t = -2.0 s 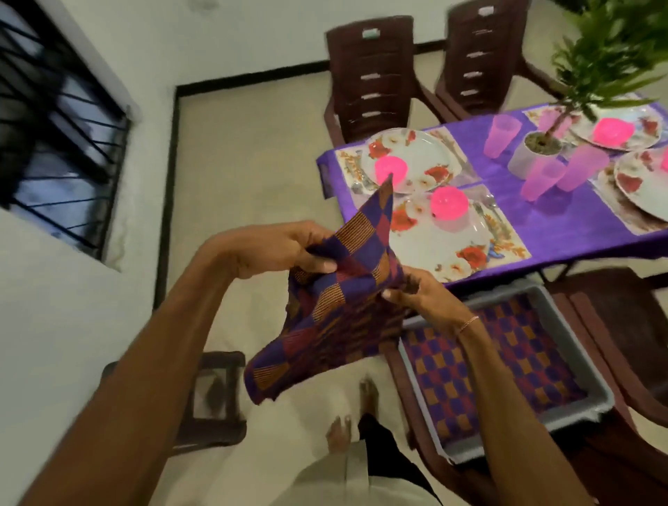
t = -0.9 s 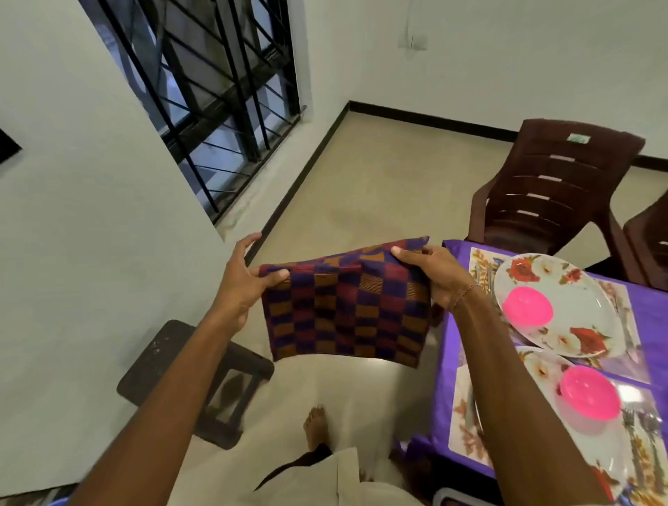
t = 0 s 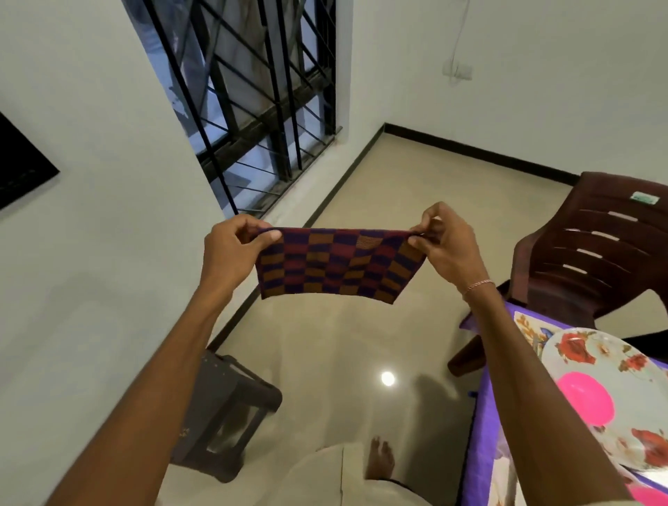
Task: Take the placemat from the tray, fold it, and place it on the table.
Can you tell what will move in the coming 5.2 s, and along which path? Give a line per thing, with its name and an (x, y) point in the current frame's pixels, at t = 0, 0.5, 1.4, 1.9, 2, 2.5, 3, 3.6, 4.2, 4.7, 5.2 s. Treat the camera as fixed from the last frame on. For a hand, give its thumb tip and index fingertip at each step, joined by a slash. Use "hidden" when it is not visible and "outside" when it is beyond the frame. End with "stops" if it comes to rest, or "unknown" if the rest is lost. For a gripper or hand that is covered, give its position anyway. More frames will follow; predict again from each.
purple and orange checkered placemat: (336, 263) (321, 258) (336, 258) (310, 269) (311, 265) (315, 271) (321, 260) (328, 267) (332, 254) (323, 258) (331, 284)
left hand: (277, 230)/(269, 229) (283, 193)/(273, 194) (337, 227)/(337, 217) (290, 210)/(302, 205) (283, 203)/(284, 197) (304, 251)/(295, 242) (290, 259)/(292, 242) (280, 247)/(287, 238) (304, 248)/(311, 243) (299, 261)/(295, 246) (320, 243)/(314, 238)
right hand: (414, 234)/(420, 229) (371, 251)/(340, 216) (333, 234)/(336, 207) (349, 217)/(357, 207) (351, 205)/(358, 202) (335, 256)/(336, 244) (352, 257)/(347, 243) (372, 243)/(366, 249) (381, 227)/(371, 217) (350, 263)/(353, 249) (343, 231)/(342, 236)

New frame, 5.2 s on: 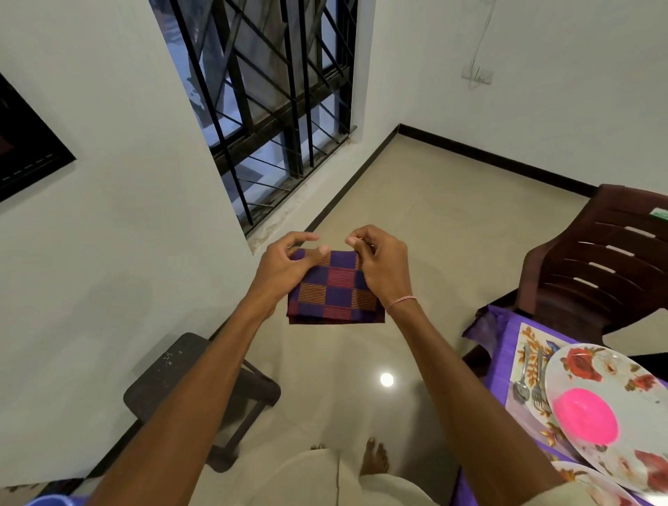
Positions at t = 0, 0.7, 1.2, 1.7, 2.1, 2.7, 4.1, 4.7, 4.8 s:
purple and orange checkered placemat: (336, 287) (361, 257) (552, 303) (667, 505) outside outside outside stops
left hand: (327, 245)/(321, 240) (354, 217)/(354, 213) (549, 300)/(547, 281) outside outside outside outside outside outside
right hand: (352, 234)/(350, 239) (379, 222)/(373, 239) (611, 298)/(595, 305) outside outside outside outside outside outside

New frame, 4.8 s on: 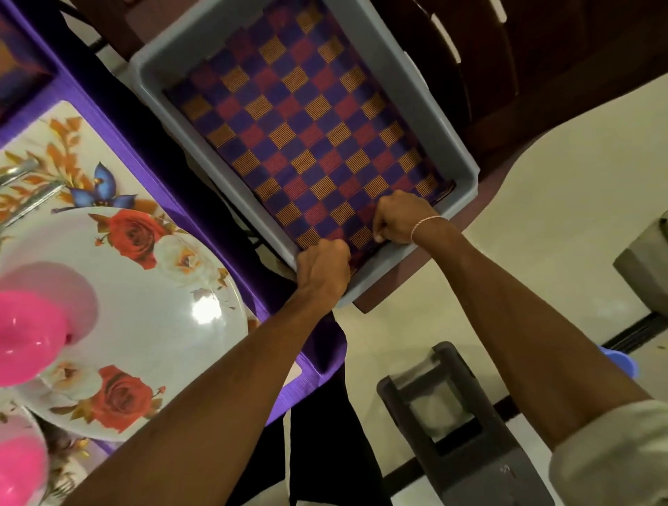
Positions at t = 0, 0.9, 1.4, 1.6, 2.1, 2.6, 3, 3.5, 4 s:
purple and orange checkered placemat: (305, 134) hidden hidden hidden hidden hidden outside outside outside
left hand: (343, 256)/(343, 254) (237, 188)/(251, 174) outside outside unknown
right hand: (381, 237)/(378, 235) (381, 155)/(374, 136) unknown

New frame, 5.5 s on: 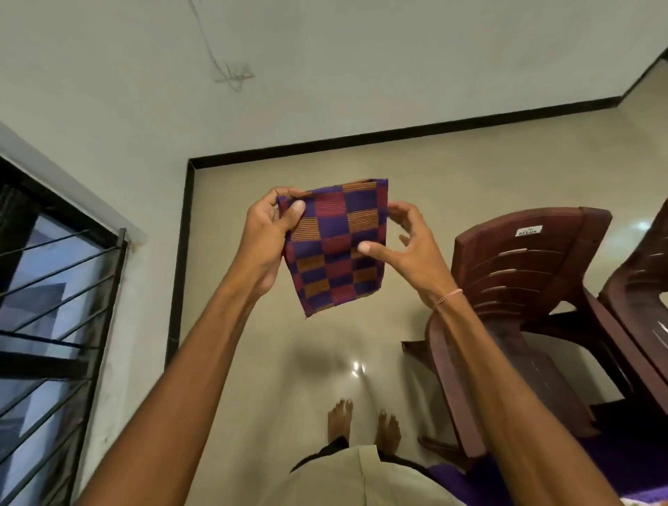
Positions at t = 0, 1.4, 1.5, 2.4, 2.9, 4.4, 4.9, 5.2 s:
purple and orange checkered placemat: (334, 245) (210, 338) (203, 341) (217, 355) (227, 342) (447, 395) outside outside
left hand: (301, 205)/(304, 196) (150, 351)/(147, 329) (138, 343)/(121, 314) (170, 317)/(173, 323) (169, 325)/(175, 324) (454, 348)/(435, 349) outside outside
right hand: (362, 243)/(384, 210) (242, 282)/(249, 303) (240, 284)/(241, 305) (184, 310)/(246, 309) (251, 293)/(261, 301) (484, 379)/(456, 373) outside outside

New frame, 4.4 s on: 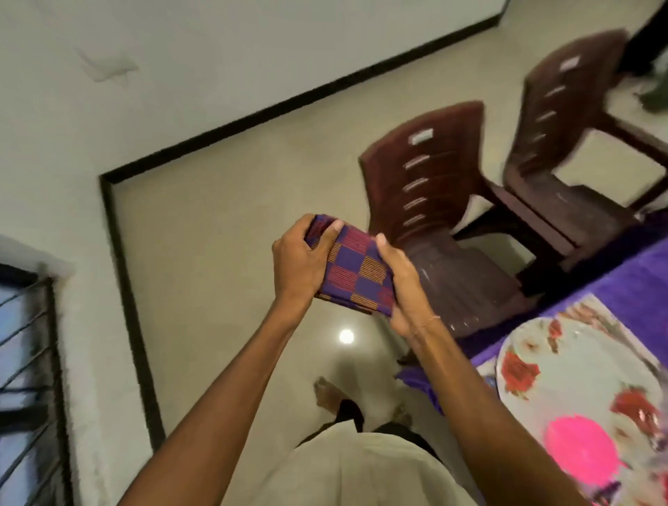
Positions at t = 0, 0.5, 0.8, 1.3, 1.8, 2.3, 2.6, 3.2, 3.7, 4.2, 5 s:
purple and orange checkered placemat: (352, 266) (586, 388) (658, 402) (644, 314) (646, 304) (643, 308) stops
left hand: (339, 219)/(330, 230) (575, 393)/(560, 358) (639, 376)/(628, 362) (613, 303)/(617, 286) (614, 296)/(610, 275) outside outside outside outside outside outside
right hand: (374, 240)/(364, 253) (621, 402)/(627, 399) outside (663, 345)/outside (661, 335)/outside outside outside outside outside outside outside

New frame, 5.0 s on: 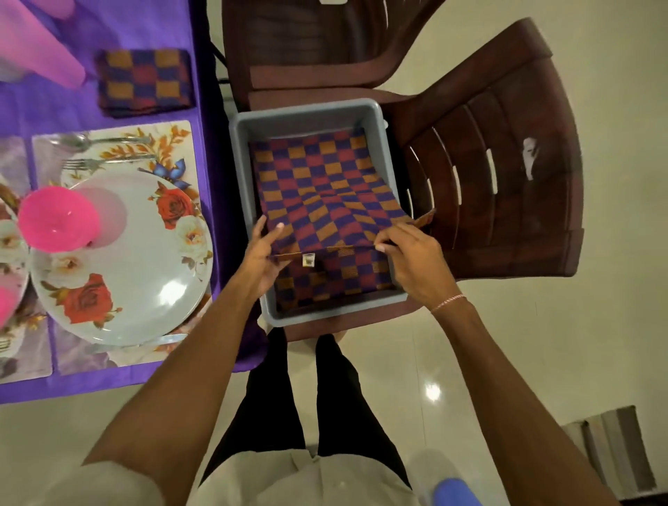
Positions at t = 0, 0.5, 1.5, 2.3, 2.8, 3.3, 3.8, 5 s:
purple and orange checkered placemat: (329, 203) (332, 243) (272, 167) (230, 207) (138, 237) (182, 272) (237, 249) (374, 167)
left hand: (284, 226)/(273, 218) (313, 212)/(308, 195) (245, 137)/(246, 85) (17, 195)/(21, 180) outside outside outside (272, 175)/(288, 147)
right hand: (385, 244)/(380, 245) (383, 299)/(381, 302) (322, 175)/(350, 166) (308, 207)/(319, 198) (145, 237)/(134, 219) (234, 370)/(171, 357) (213, 399)/(160, 394) (501, 208)/(525, 161)

